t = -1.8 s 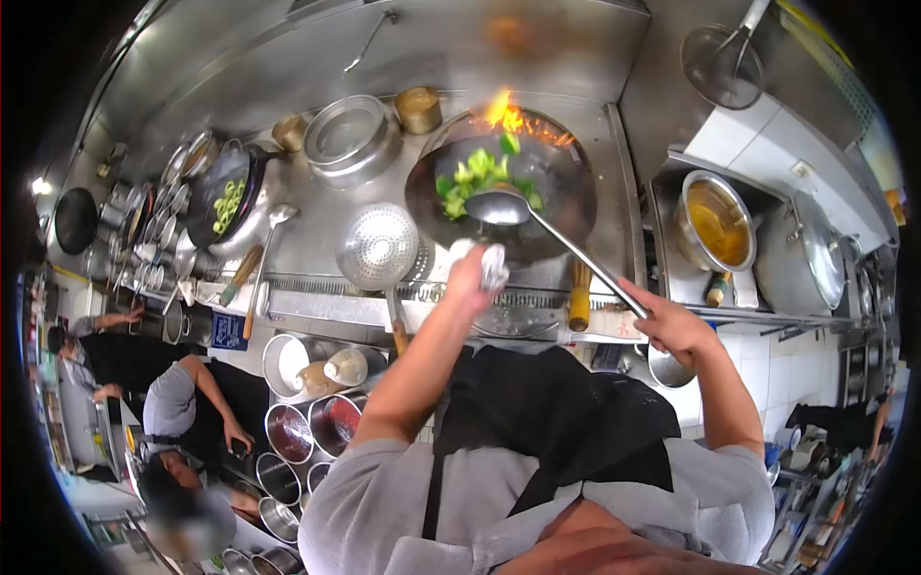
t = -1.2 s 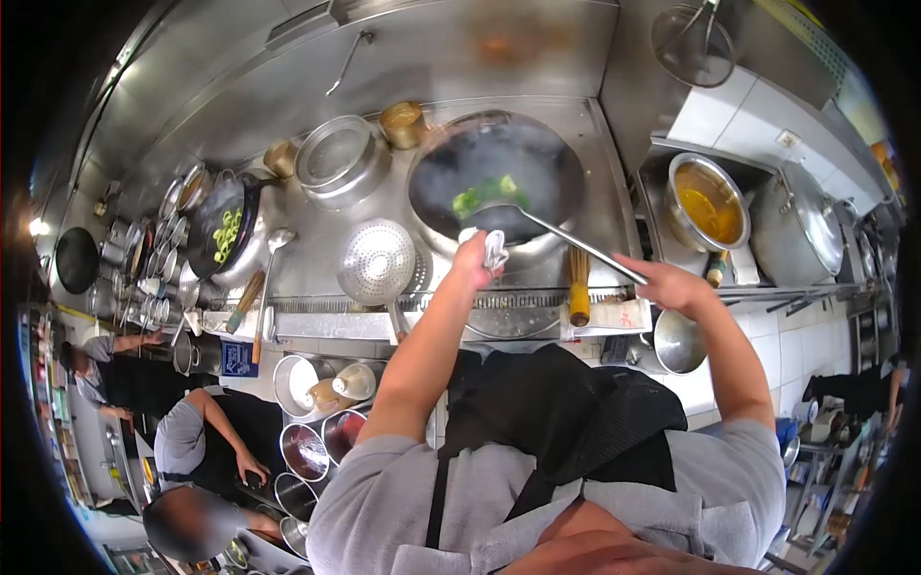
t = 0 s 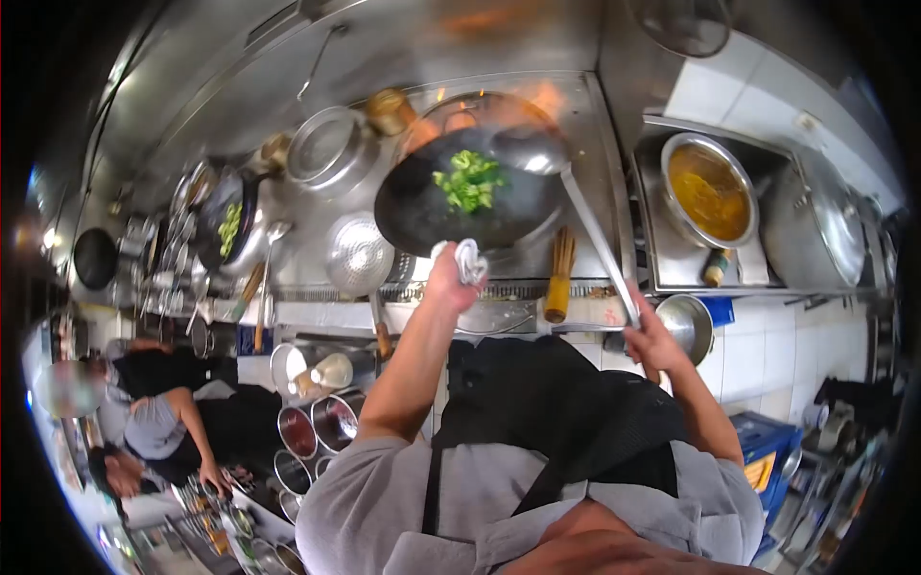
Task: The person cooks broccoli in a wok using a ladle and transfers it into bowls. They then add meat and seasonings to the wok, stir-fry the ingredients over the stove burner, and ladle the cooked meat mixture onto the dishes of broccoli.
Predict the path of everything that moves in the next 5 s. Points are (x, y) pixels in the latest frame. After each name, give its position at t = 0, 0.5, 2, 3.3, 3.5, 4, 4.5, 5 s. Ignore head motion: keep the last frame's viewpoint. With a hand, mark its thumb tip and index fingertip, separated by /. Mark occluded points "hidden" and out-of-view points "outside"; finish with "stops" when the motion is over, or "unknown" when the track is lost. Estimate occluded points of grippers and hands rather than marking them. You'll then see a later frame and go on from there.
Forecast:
black wok: (469, 194) (459, 205) (468, 222) (473, 174) (463, 208) (453, 176) (470, 211) (455, 158)
long steel ladle with wooden grip: (583, 213) (526, 199) (433, 260) (515, 213) (514, 194) (501, 213) (488, 239) (458, 196)
white cloth: (465, 260) (455, 308) (426, 297) (453, 253) (462, 298) (437, 295) (442, 294) (395, 408)
broccoli florets: (468, 180) (446, 164) (419, 214) (467, 167) (465, 138) (459, 163) (457, 191) (394, 171)
left hand: (452, 242)/(467, 242) (450, 285)/(463, 282) (423, 279)/(432, 281) (445, 236)/(456, 238) (451, 270)/(464, 267) (442, 291)/(431, 279) (440, 274)/(447, 278) (385, 395)/(395, 397)
right hand: (626, 332)/(628, 285) (592, 310)/(585, 256) (504, 286)/(492, 271) (575, 243)/(556, 226) (576, 231)/(559, 210) (563, 258)/(553, 233) (551, 275)/(539, 256) (547, 215)/(533, 191)

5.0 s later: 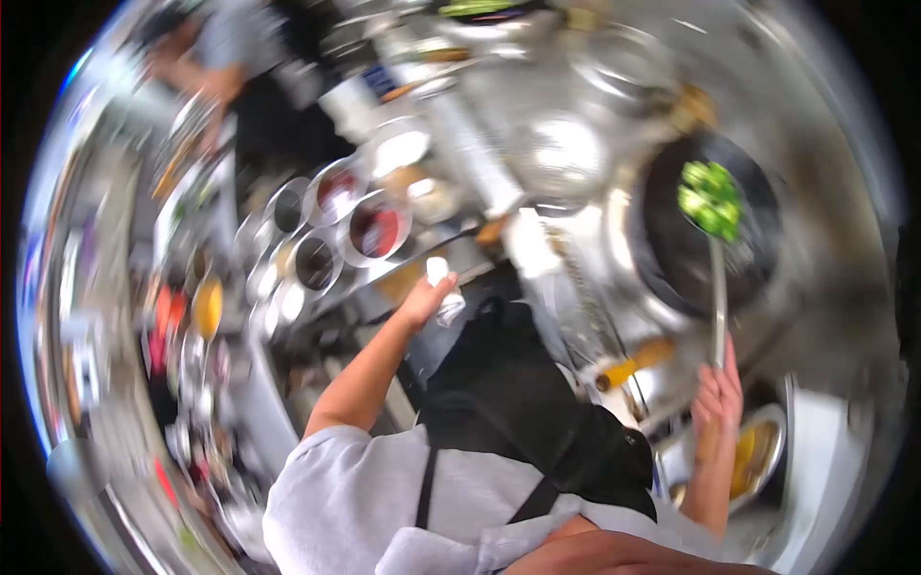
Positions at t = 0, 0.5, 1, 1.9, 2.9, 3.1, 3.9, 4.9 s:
long steel ladle with wooden grip: (718, 287) (369, 374) (192, 424) (190, 407) (731, 375) (706, 394) (657, 390) (657, 390)
white cloth: (445, 292) (363, 496) (362, 543) (252, 463) (267, 362) (358, 257) (575, 199) (619, 225)
broccoli florets: (709, 200) (304, 313) (174, 372) (198, 368) (198, 368) (198, 368) hidden hidden
small steel bowl: hidden (219, 443) (219, 443) (219, 443) (297, 340) (419, 247) (616, 236) (654, 269)
brown meat slices: hidden (220, 444) (220, 444) (220, 444) (298, 342) (419, 249) (612, 228) (655, 261)
left hand: (453, 276)/(454, 284) (356, 485)/(363, 488) (350, 539)/(355, 534) (237, 461)/(245, 464) (286, 362)/(280, 346) (383, 266)/(379, 248) (578, 222)/(583, 205) (617, 249)/(623, 227)
right hand: (719, 369)/(727, 338) (482, 411)/(464, 354) (216, 421)/(207, 404) (213, 407)/(205, 385) (697, 388)/(727, 382) (655, 418)/(687, 414) (591, 256)/(606, 245) (634, 278)/(636, 274)

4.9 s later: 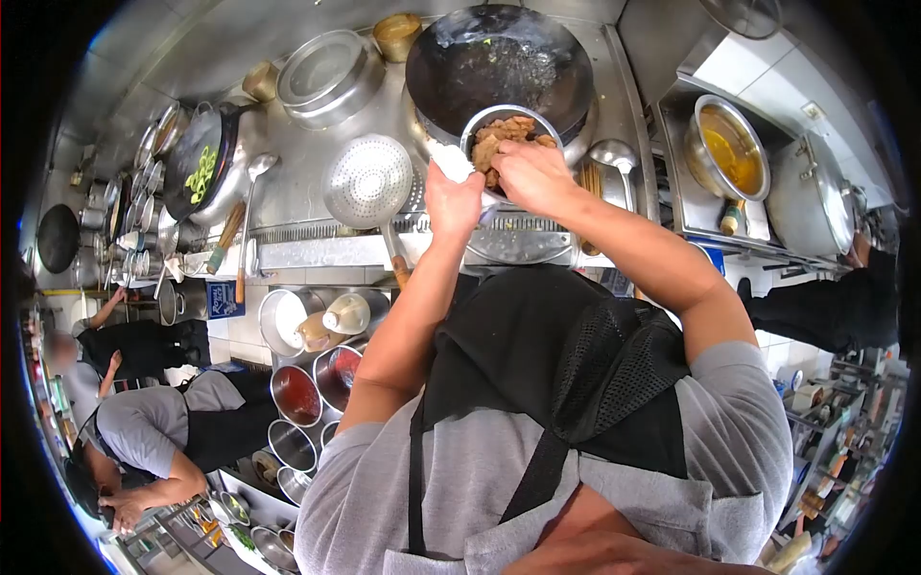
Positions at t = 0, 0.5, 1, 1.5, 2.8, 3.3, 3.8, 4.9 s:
long steel ladle with wooden grip: (629, 194) (629, 194) (634, 215) (649, 212) (755, 164) (646, 77) (734, 154) (601, 106)
white cloth: (452, 162) (423, 169) (399, 183) (407, 201) (518, 148) (373, 216) (350, 207) (443, 239)
small steel bowl: (509, 151) (483, 154) (451, 168) (447, 191) (384, 170) (367, 179) stops
brown meat slices: (502, 147) (483, 155) (451, 170) (447, 193) (383, 172) (367, 180) stops
left hand: (472, 175)/(456, 160) (447, 177)/(431, 165) (418, 196)/(402, 182) (416, 213)/(403, 194) (508, 137)/(512, 142) (372, 204)/(367, 208) (361, 207)/(348, 214) (427, 239)/(404, 229)
right hand: (507, 174)/(505, 170) (589, 104)/(586, 96) (643, 236)/(634, 198) (645, 293)/(657, 275) (753, 243)/(749, 222) (680, 156)/(664, 134) (729, 239)/(744, 208) (629, 184)/(624, 153)

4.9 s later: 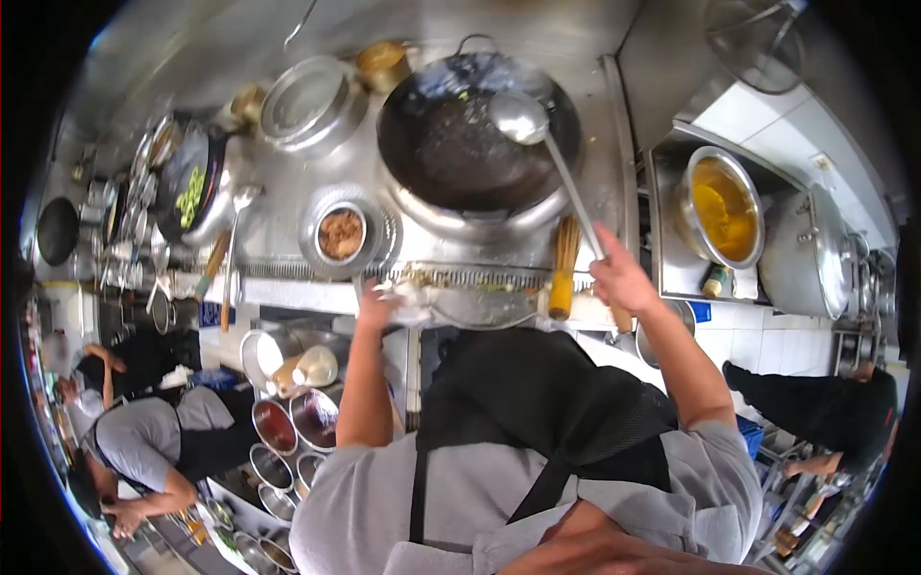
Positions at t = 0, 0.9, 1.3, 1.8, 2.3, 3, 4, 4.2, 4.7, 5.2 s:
long steel ladle with wooden grip: (568, 187) (582, 213) (573, 226) (527, 178) (520, 181) (563, 190) (352, 462) (351, 469) (417, 392) (641, 261)
small steel bowl: (341, 233) (376, 120) (472, 107) (401, 106) (347, 188) (415, 150) outside outside outside hidden
brown meat slices: (341, 234) (378, 121) (475, 154) stops
left hand: (396, 293)/(376, 279) (345, 137)/(343, 136) (451, 118)/(451, 114) (380, 129)/(377, 130) (334, 215)/(331, 228) (407, 192)/(406, 180) outside outside outside/(459, 569) (386, 482)/(389, 479)
right hand: (592, 271)/(595, 230) (597, 331)/(609, 282) (582, 350)/(602, 301) (556, 278)/(565, 230) (563, 258)/(560, 213) (640, 283)/(631, 239) (414, 482)/(381, 456) (412, 490)/(383, 460) (547, 451)/(504, 399) (639, 370)/(660, 335)

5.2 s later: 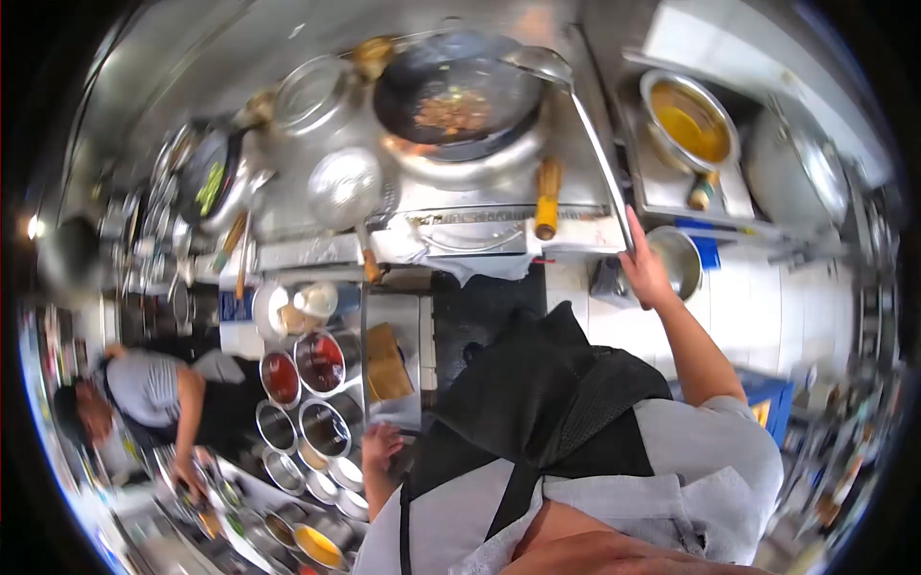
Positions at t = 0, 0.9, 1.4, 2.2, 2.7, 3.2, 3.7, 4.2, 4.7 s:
long steel ladle with wooden grip: (594, 141) (670, 326) (703, 350) (539, 116) (607, 156) (522, 121) (513, 70) (328, 255) (270, 322)
left hand: (385, 424)/(389, 424) (412, 371)/(412, 373) (438, 371)/(438, 377) (408, 329)/(410, 330) (408, 277)/(414, 272) (442, 292)/(444, 287) (417, 496)/(419, 494) (329, 506)/(332, 509) (328, 524)/(331, 523)
right hand: (624, 255)/(633, 209) (661, 350)/(668, 340) (702, 395)/(705, 375) (558, 185)/(566, 151) (615, 231)/(627, 188) (563, 150)/(540, 121) (570, 127)/(554, 96) (395, 277)/(378, 264) (339, 341)/(325, 323)

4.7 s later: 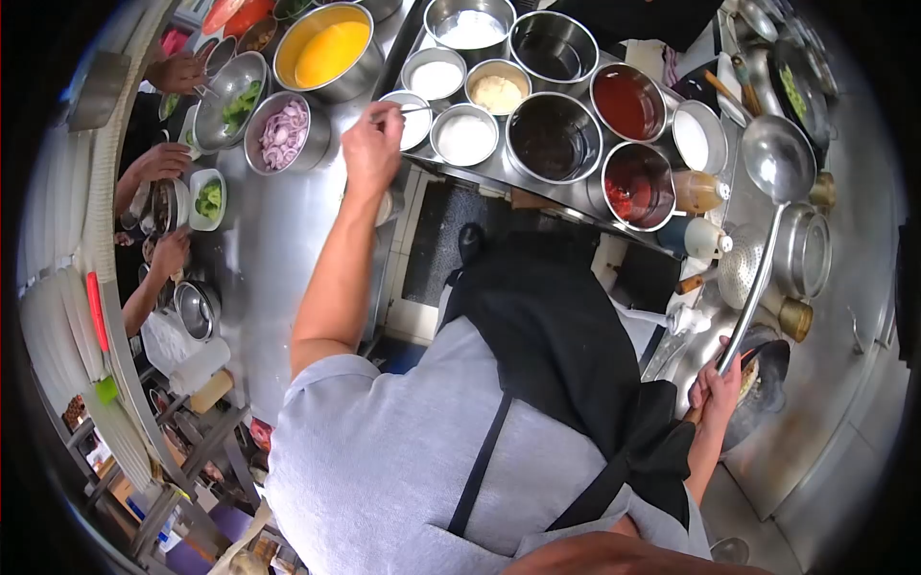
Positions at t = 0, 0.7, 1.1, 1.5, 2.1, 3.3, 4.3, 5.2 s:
long steel ladle with wooden grip: (760, 273) (735, 222) (703, 199) (627, 193) (640, 188) (627, 184) (614, 185) (610, 221)
small metal spoon: (410, 111) (461, 127) (453, 137) (442, 80) (422, 70) (471, 77) (416, 72) hidden
left hand: (396, 110)/(394, 110) (447, 120)/(445, 123) (418, 131)/(424, 134) (397, 78)/(410, 82) (389, 65)/(398, 68) (460, 67)/(457, 67) (398, 69)/(398, 72) (459, 191)/(455, 164)
right hand: (711, 366)/(723, 338) (706, 328)/(713, 295) (693, 317)/(696, 280) (669, 322)/(661, 273) (666, 319)/(662, 272) (658, 315)/(659, 257) (649, 314)/(649, 252) (632, 340)/(641, 277)

